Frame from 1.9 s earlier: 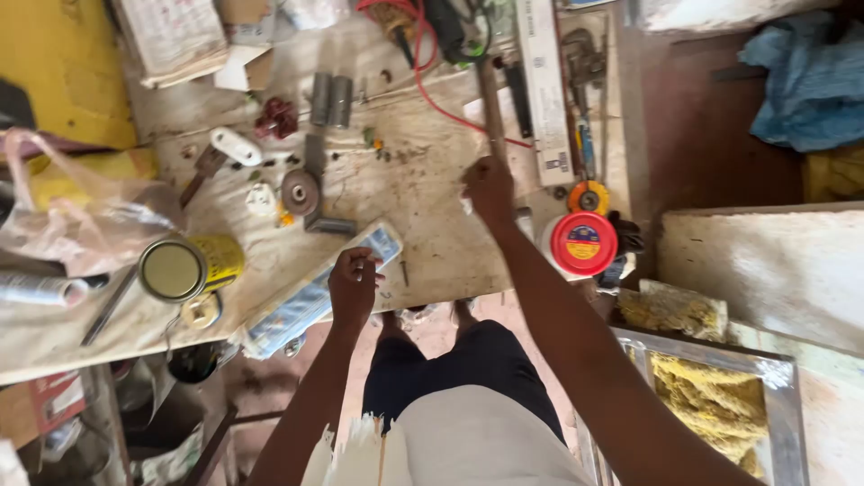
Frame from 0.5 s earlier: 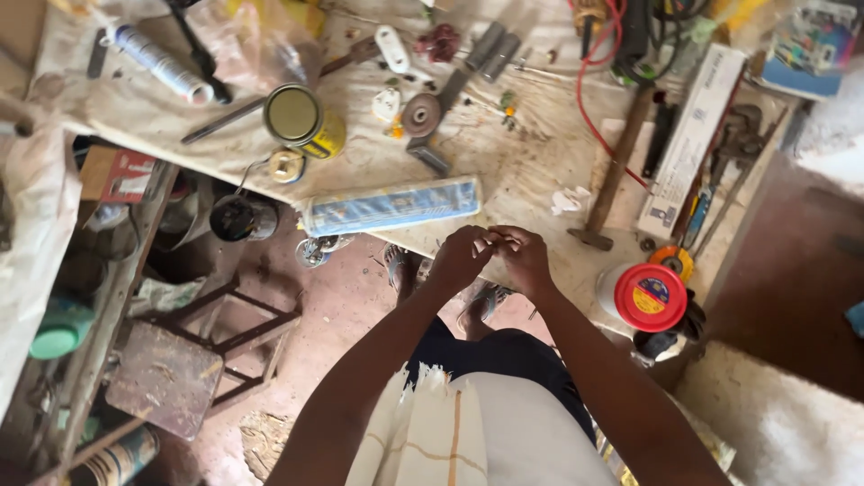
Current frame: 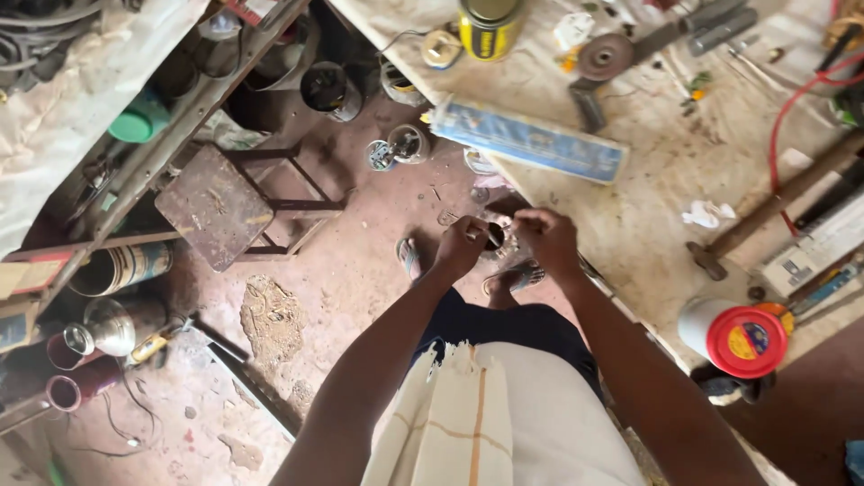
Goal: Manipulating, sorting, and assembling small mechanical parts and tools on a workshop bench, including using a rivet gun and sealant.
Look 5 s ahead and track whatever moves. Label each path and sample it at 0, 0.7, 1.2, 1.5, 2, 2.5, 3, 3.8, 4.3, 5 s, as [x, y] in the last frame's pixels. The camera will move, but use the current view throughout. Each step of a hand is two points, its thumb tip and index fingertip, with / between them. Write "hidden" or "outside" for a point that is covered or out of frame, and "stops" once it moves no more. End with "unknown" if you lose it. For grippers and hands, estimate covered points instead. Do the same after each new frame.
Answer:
long blue box: [529, 139] [529, 139] [529, 139] [529, 139] [584, 139] [563, 151] [673, 221] [716, 217] stops
L-shaped metal try square: [594, 88] [594, 88] [594, 88] [594, 88] [594, 88] [594, 88] [594, 88] [594, 88] [611, 92] [666, 160]
left hand: [486, 234]/[484, 227] [350, 232]/[352, 228] [395, 201]/[399, 198] [501, 190]/[503, 188] [577, 168]/[599, 114] [549, 172]/[567, 135] [678, 242]/[681, 193] [672, 179]/[646, 172] [567, 115]/[578, 84] [561, 111]/[573, 85]
right hand: [515, 225]/[518, 216] [388, 141]/[388, 127] [475, 237]/[474, 237] [555, 247]/[555, 245] [655, 258]/[654, 254] [612, 245]/[612, 244] [606, 318]/[605, 315] [620, 261]/[621, 257] [597, 129]/[626, 116] [654, 192]/[679, 179]

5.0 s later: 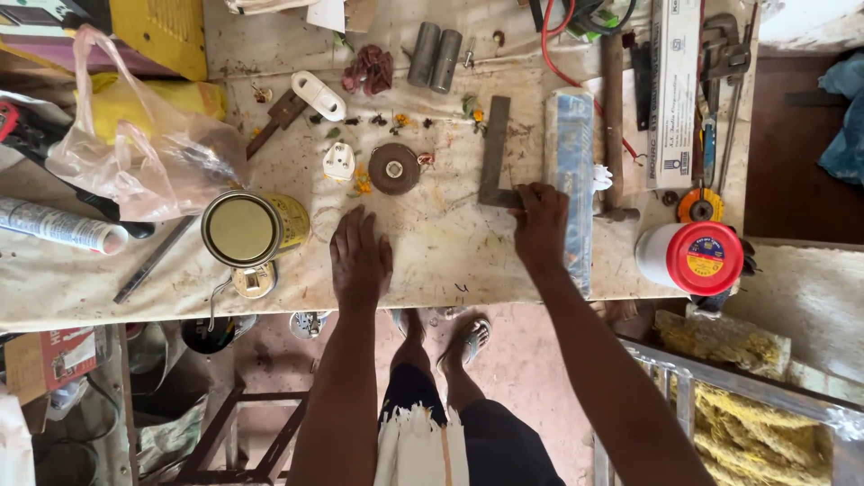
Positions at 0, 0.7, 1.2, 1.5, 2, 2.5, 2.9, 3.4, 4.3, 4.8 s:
grey metal cylinder: [424, 54] [424, 54] [424, 54] [424, 54] [424, 54] [424, 54] [424, 54] [430, 39] [450, 20] [450, 20]
grey metal cylinder: [445, 61] [445, 61] [445, 61] [445, 61] [445, 61] [447, 58] [479, 31] [483, 23] stops
small metal screw: [468, 58] [468, 58] [477, 67] [513, 77] [513, 94] hidden hidden hidden hidden hidden
right hand: [514, 208]/[519, 185] [437, 95]/[479, 17] [468, 60]/[480, 48] [502, 64]/[510, 59] [503, 90]/[519, 67] [439, 99]/[447, 18] [460, 85]/outside [423, 84]/[425, 0] [527, 113]/[529, 106] [519, 100]/[523, 89]

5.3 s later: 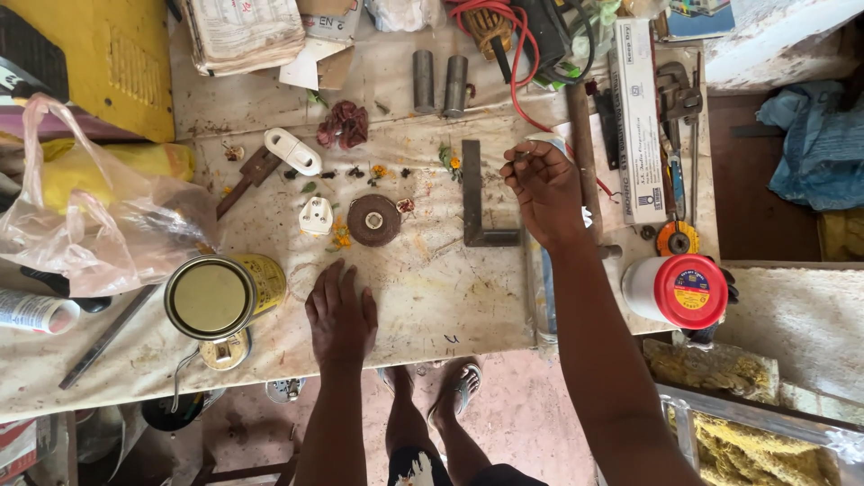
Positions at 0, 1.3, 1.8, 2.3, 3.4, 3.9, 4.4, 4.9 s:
brown grinding disc: [373, 220] [373, 220] [366, 222] [442, 203] [466, 164] stops
crumpled dark red rag: [343, 126] [343, 126] [343, 126] [343, 126] [343, 126] [343, 126] [382, 102] [386, 101]
white oval plastic plate: [293, 151] [293, 151] [293, 151] [293, 151] [293, 151] [293, 151] [293, 151] [316, 146]
right hand: [518, 165]/[520, 150] [496, 158]/[496, 140] [367, 251]/[362, 200] [456, 199]/[455, 192] [388, 222]/[394, 197] [373, 202]/[368, 191] [377, 129]/[369, 103] [319, 168]/[329, 151]

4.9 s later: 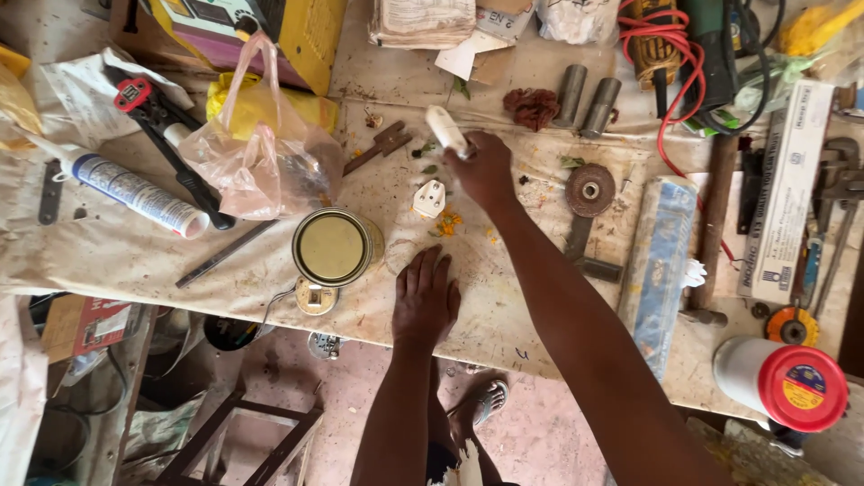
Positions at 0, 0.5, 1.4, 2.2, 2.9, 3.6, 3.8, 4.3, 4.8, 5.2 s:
white oval plastic plate: [448, 132] [613, 175] [622, 140] stops
white three-pin plug: [429, 198] [429, 198] [429, 198] [440, 205] [474, 186] [564, 203] [618, 200] [653, 163] [641, 169] [641, 169]
right hand: [445, 153]/[457, 140] [607, 194]/[603, 199] [589, 152]/[619, 136] [441, 220]/[453, 189] [460, 218]/[483, 176] [585, 213]/[590, 207] [639, 203]/[649, 199] [692, 162]/[671, 142] [477, 233]/[466, 223] [368, 170]/[354, 151]

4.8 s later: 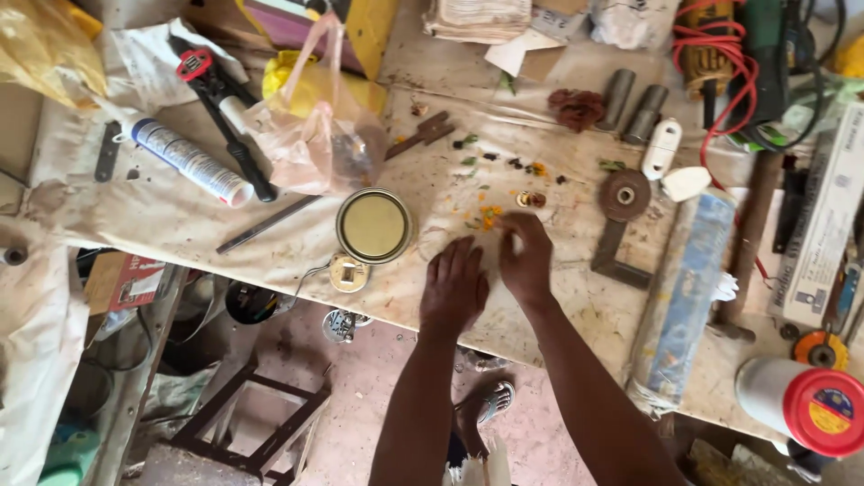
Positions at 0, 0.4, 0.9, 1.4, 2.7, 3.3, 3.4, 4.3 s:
long metal rod with forked end: [333, 186] [333, 186] [331, 193] [344, 197] [566, 276] [565, 265] [567, 267] [584, 238]
right hand: [509, 233]/[501, 221] [409, 159]/[399, 138] [410, 151]/[406, 141] [422, 177]/[428, 174] [548, 360]/[550, 355] [546, 318]/[559, 330] [542, 321]/[554, 331] [557, 286]/[571, 303]

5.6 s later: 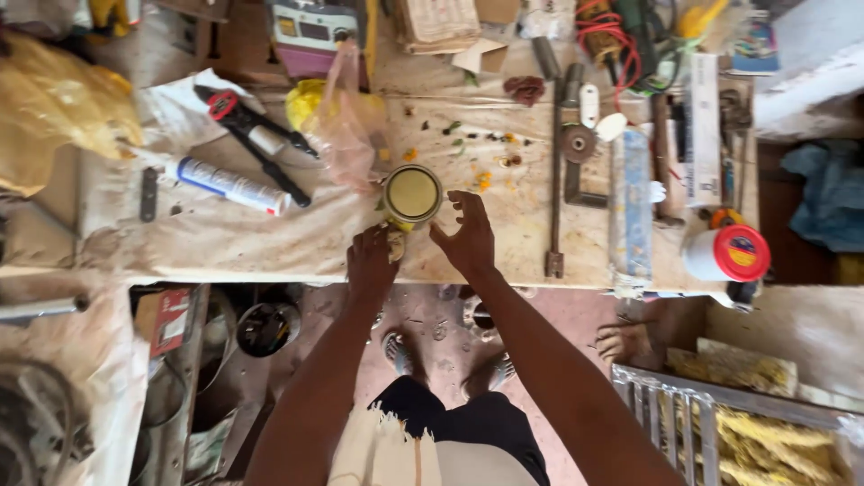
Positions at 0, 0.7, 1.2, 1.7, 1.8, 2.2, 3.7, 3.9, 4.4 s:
yellow tin can with gold lid: [410, 196] [439, 201] [545, 203] [533, 205] stops
round beige fitting with wire: [391, 244] [395, 252] [476, 245] [616, 325] [638, 329] [662, 286] [676, 266] stops
left hand: [396, 258]/[385, 229] [401, 271]/[386, 237] [476, 265]/[475, 228] [612, 345]/[640, 311] [630, 350]/[662, 316] [642, 297]/[640, 279] [522, 230]/[510, 208] [474, 309]/[462, 279] [334, 303]/[331, 288]
right hand: [430, 228]/[451, 192] [418, 225]/[460, 169] [522, 226]/[583, 187] [612, 323]/[602, 316] [635, 332]/[623, 324] [666, 295]/[658, 291] [510, 286]/[506, 272] [465, 277]/[449, 295] [424, 219]/[417, 216]

